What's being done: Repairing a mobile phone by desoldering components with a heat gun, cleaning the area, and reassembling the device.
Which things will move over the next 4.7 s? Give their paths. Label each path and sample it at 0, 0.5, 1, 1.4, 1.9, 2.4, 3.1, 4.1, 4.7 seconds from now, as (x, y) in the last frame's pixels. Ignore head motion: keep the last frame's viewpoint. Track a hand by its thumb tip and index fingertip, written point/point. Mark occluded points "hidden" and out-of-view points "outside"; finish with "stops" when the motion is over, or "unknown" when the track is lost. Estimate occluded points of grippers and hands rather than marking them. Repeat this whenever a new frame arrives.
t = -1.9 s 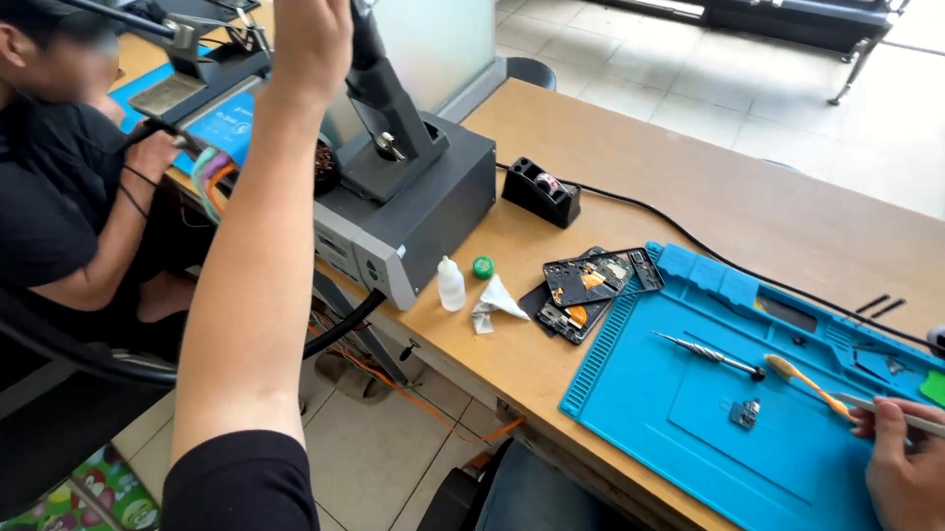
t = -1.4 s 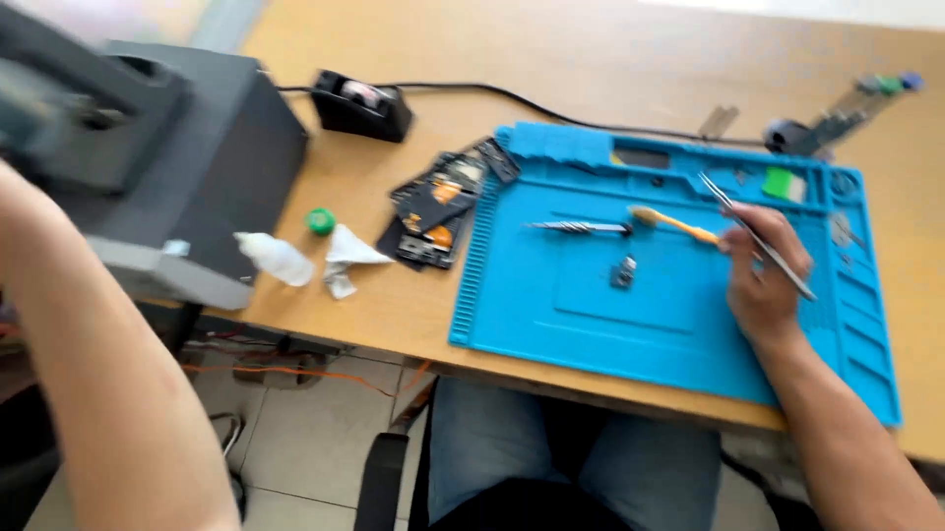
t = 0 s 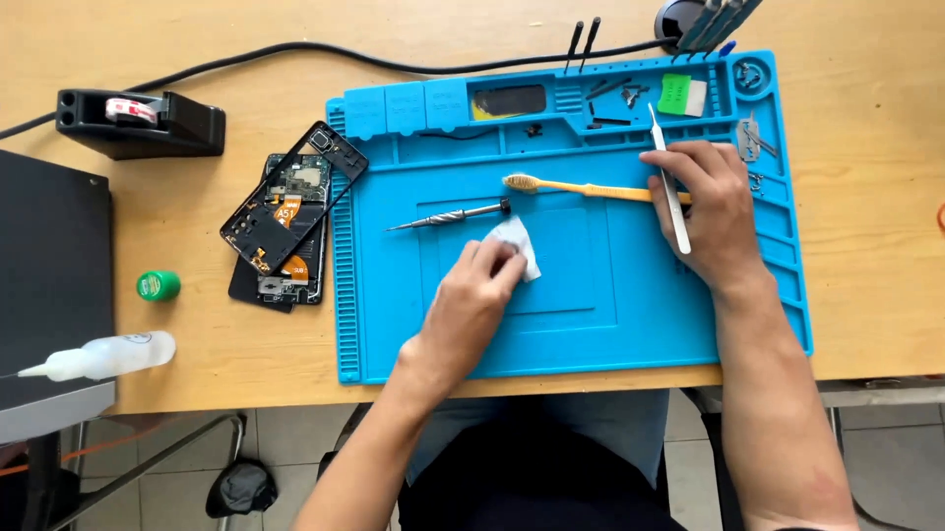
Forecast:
crumpled white tissue: (515, 246) (354, 258) (356, 265) (356, 265) (356, 265) (356, 265) (356, 265) (356, 265) (330, 262)
metal tweezers: (669, 180) (660, 187) (665, 184) (670, 181) (670, 181) (670, 181) (670, 181) (682, 158) (662, 169)
yellow toothbrush: (591, 190) (591, 190) (638, 170) (562, 293) (645, 225) (632, 241) (623, 244) (612, 256) (612, 256)
small charging port circuit board: (490, 283) (490, 283) (484, 283) (488, 283) (491, 282) (514, 297) (550, 424) (516, 276) (511, 274)
left hand: (506, 266)/(521, 262) (417, 308)/(408, 276) (492, 335)/(489, 303) (481, 335)/(493, 301) (489, 312)/(474, 284) (509, 318)/(500, 287) (543, 439)/(526, 403) (508, 295)/(496, 271) (365, 303)/(358, 303)
right hand: (656, 175)/(643, 156) (663, 182)/(643, 151) (638, 201)/(637, 193) (622, 283)/(594, 262) (662, 242)/(662, 226) (645, 261)/(644, 240) (642, 266)/(640, 240) (680, 206)/(699, 179) (671, 224)/(678, 209)

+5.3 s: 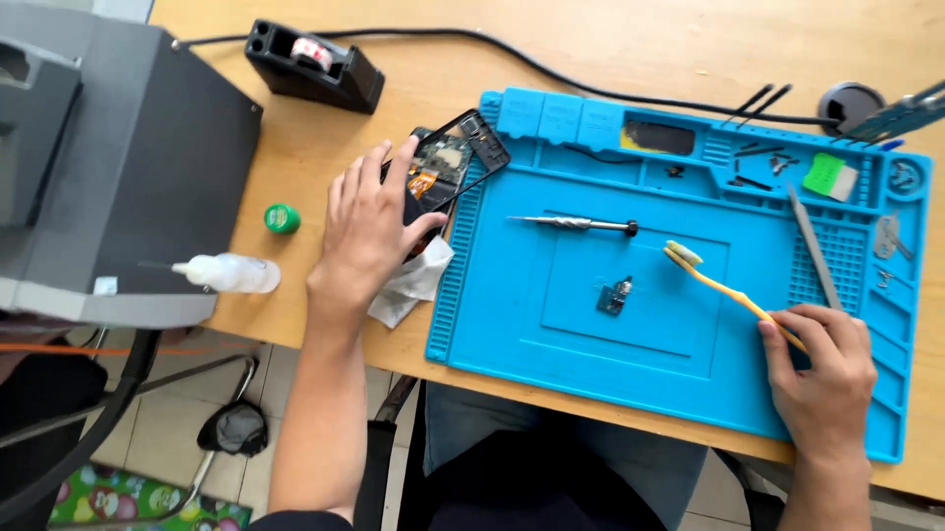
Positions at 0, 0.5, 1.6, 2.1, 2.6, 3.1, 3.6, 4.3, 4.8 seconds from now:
yellow toothbrush: (738, 298) (749, 292) (766, 280) (780, 282) (780, 282) (780, 282) (775, 279) (699, 357) (688, 360)
small charging port circuit board: (616, 296) (616, 296) (616, 296) (616, 296) (630, 315) stops
black phone midframe: (440, 168) (561, 137) (578, 139) (571, 134) (486, 289) (497, 285) stops
opened phone body with orange flex cable: (430, 184) (430, 184) (410, 198) stops
left hand: (444, 221)/(413, 142) (544, 186)/(562, 92) (472, 213)/(454, 133) (507, 185)/(535, 67) (452, 345)/(423, 254) (615, 380)/(619, 324) (618, 380)/(620, 324) (620, 372)/(621, 320) (617, 367)/(620, 319)
right hand: (763, 323)/(774, 316) (767, 322)/(776, 313) (788, 314)/(796, 303) (663, 330)/(687, 283) (627, 332)/(633, 299) (853, 255)/(847, 248) (789, 270)/(809, 244) (759, 374)/(713, 346) (755, 379)/(686, 328)

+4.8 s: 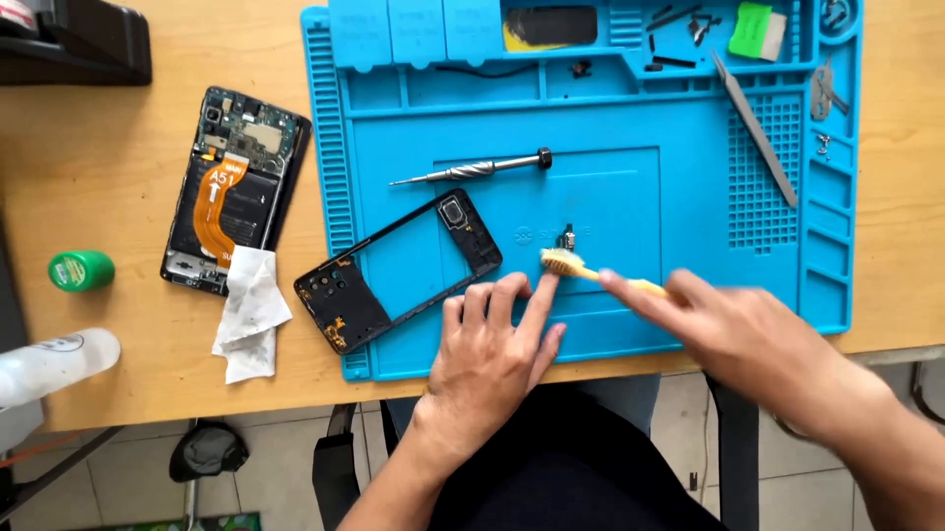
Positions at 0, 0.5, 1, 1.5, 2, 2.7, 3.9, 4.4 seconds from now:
yellow toothbrush: (635, 286) (671, 223) (635, 290) (641, 261) (641, 254) (794, 220) (649, 296) (618, 311)
left hand: (562, 319)/(553, 267) (558, 319)/(552, 268) (559, 320)/(547, 283) (558, 322)/(551, 270) (559, 321)/(553, 270) (560, 243)/(570, 261) (574, 314)/(563, 273) (578, 246)/(595, 188)
right hand: (706, 287)/(626, 254) (706, 277)/(632, 235) (705, 300)/(614, 269) (706, 274)/(631, 260) (700, 254)/(630, 239) (792, 252)/(785, 201) (681, 339)/(664, 283) (679, 364)/(621, 311)

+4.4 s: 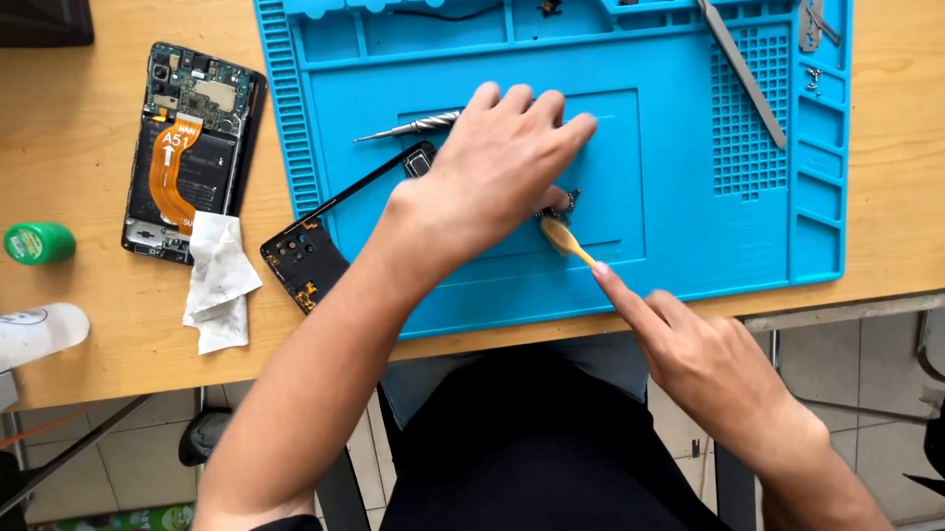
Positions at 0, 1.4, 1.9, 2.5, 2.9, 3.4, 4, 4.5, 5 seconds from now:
yellow toothbrush: (600, 270) (596, 276) (671, 232) (606, 259) (594, 248) (697, 198) (737, 205) (743, 200) (731, 204)
small charging port circuit board: (558, 207) (561, 205) (558, 216) (556, 206) (565, 205) (494, 194) (406, 180) stops
black phone midframe: (359, 226) (359, 226) (359, 226) (359, 226) (359, 226) (359, 226) (370, 218) (345, 44) (312, 8)
left hand: (557, 205)/(570, 141) (552, 206)/(585, 120) (552, 183)/(591, 129) (531, 257)/(552, 225) (543, 258)/(555, 224) (550, 202)/(563, 200) (436, 253)/(397, 160) (391, 107)/(363, 20) (404, 188)/(414, 153)
right hand: (664, 321)/(602, 269) (655, 307)/(605, 268) (689, 286)/(663, 237) (636, 311)/(607, 257) (620, 299)/(594, 245) (694, 228)/(701, 186) (727, 234)/(733, 211) (730, 233)/(742, 201) (723, 235)/(735, 203)

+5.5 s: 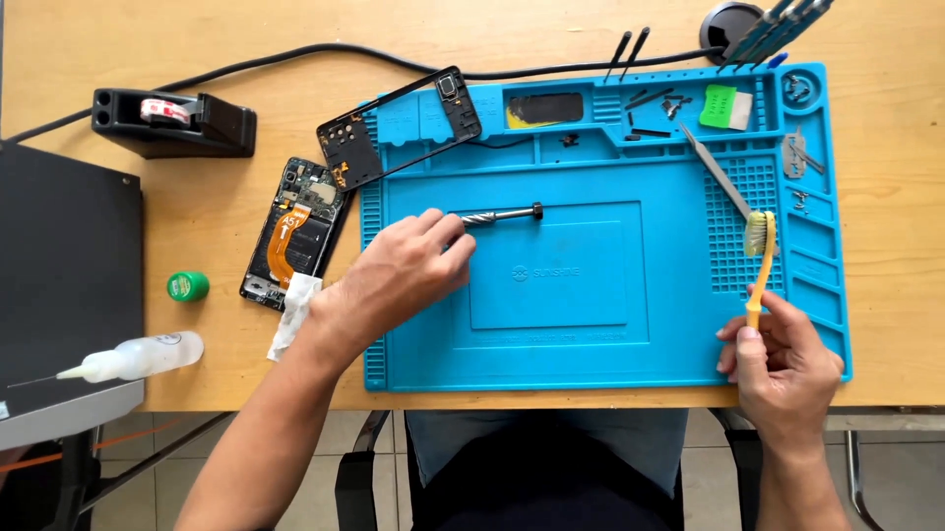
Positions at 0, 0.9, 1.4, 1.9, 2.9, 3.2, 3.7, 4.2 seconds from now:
yellow toothbrush: (758, 292) (633, 249) (545, 242) (527, 205) (618, 404) (680, 382) (710, 279) (731, 321)
small charging port circuit board: (445, 215) (427, 134) (427, 134) (427, 134) (427, 134) (427, 134) (427, 134) hidden
silver precision screwdriver: (480, 218) (169, 308) (176, 488) (349, 448) (394, 440) (398, 440) (381, 414) (371, 405)
left hand: (458, 248)/(457, 245) (205, 303)/(204, 292) (182, 483)/(190, 475) (352, 457)/(363, 444) (390, 451)/(393, 445) (385, 448)/(390, 444) (374, 429)/(377, 422) (360, 422)/(365, 410)
right hand: (747, 326)/(753, 291) (638, 317)/(599, 275) (558, 327)/(531, 303) (623, 282)/(557, 250) (613, 465)/(593, 427) (662, 458)/(621, 420) (727, 342)/(723, 352) (759, 405)/(730, 361)

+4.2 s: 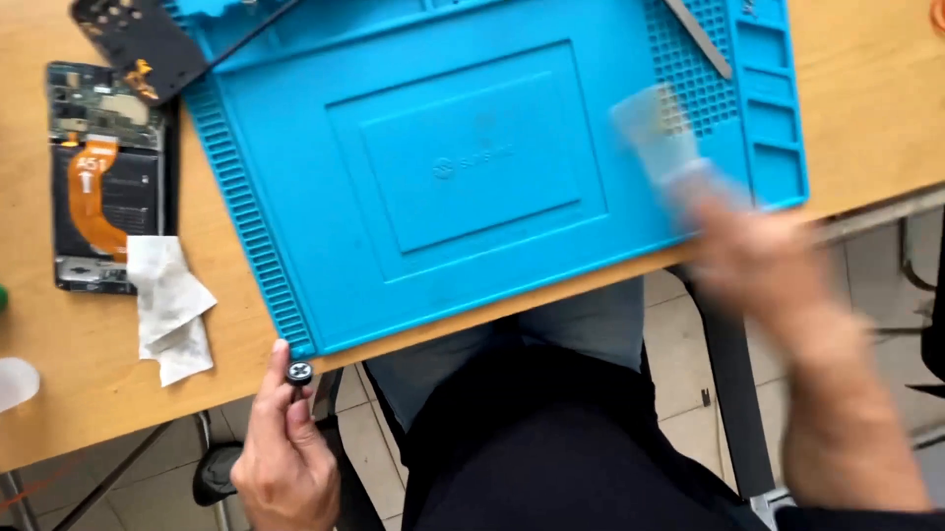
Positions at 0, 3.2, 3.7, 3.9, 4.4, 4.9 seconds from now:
metal tweezers: (697, 32) hidden hidden hidden (307, 354) (275, 317)
yellow toothbrush: (687, 177) (729, 153) (748, 247) (681, 263) (622, 266) (796, 177)
silver precision screwdriver: (298, 381) hidden hidden hidden (315, 385) (269, 346)
right hand: (725, 260)/(693, 221) (810, 161)/(779, 106) (817, 273)/(776, 194) (760, 257)/(732, 190) (735, 170)/(719, 157) (835, 247)/(812, 202)

